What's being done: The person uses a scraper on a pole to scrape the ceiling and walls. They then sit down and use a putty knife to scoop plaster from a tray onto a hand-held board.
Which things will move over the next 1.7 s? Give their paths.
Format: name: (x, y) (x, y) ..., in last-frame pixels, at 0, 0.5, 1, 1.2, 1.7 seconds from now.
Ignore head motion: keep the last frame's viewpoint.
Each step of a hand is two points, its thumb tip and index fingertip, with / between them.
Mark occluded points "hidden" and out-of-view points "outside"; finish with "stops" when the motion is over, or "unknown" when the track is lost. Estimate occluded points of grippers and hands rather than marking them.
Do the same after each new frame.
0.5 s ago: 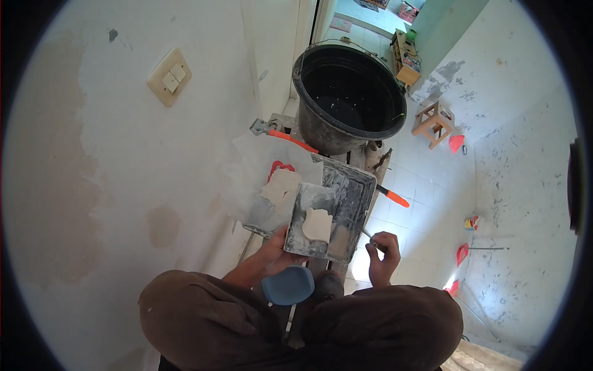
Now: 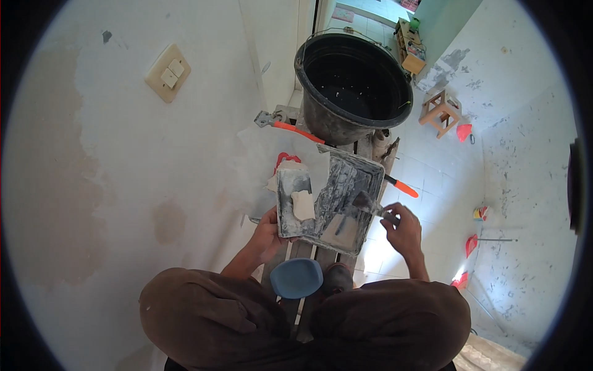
rectangular metal plaster board: (296, 203) (304, 210) stops
small metal putty knife: (375, 209) (331, 198) (332, 213) (338, 213) (330, 204)
left hand: (290, 224)/(296, 204) (296, 228)/(303, 209) (295, 232)/(304, 214) stops
right hand: (383, 222)/(387, 210) (356, 209)/(353, 193) (355, 220)/(349, 208) (364, 219)/(360, 209) (358, 212)/(354, 200)

